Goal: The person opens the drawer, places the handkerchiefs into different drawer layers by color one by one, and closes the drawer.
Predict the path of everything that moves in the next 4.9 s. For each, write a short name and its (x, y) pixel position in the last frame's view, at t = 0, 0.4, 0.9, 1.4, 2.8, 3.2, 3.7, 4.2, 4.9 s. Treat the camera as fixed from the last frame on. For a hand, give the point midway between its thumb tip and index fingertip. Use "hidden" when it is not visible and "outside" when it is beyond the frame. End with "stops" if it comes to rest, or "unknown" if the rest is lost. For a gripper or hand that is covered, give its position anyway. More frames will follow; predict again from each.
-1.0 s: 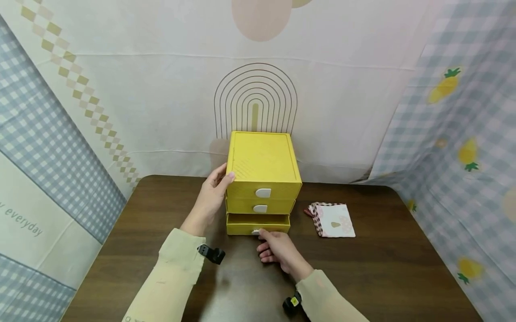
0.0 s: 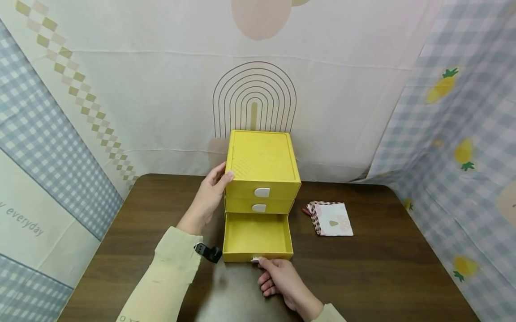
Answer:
white handkerchief with red checkered trim: (331, 218) (331, 218) (331, 218) (331, 218) (329, 219) (329, 220) (328, 220) (329, 221) (317, 226)
right hand: (259, 261) (262, 265) (293, 263) (327, 227) (342, 213) (342, 216) (339, 217) (338, 214) (321, 218)

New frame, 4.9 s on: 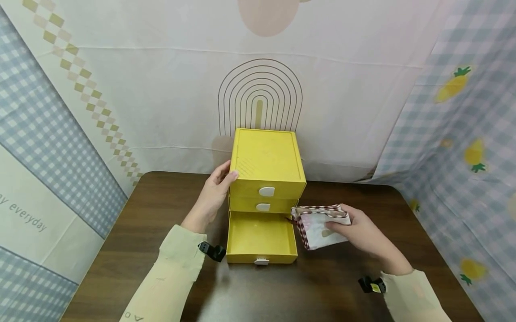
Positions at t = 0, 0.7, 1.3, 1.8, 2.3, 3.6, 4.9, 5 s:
white handkerchief with red checkered trim: (322, 226) (277, 226) (258, 226) (256, 231) (258, 232) (260, 227) stops
right hand: (326, 218) (283, 219) (265, 220) (261, 225) (266, 227) (262, 235) (265, 260) (265, 258)

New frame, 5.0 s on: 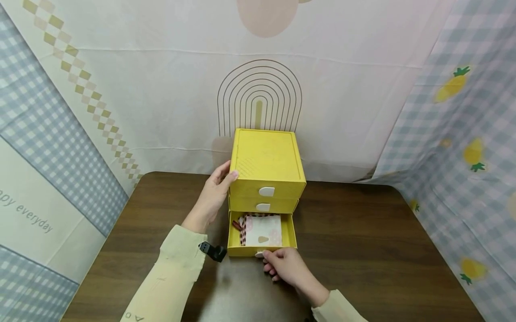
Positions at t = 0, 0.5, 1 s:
right hand: (265, 258) (265, 247) unknown

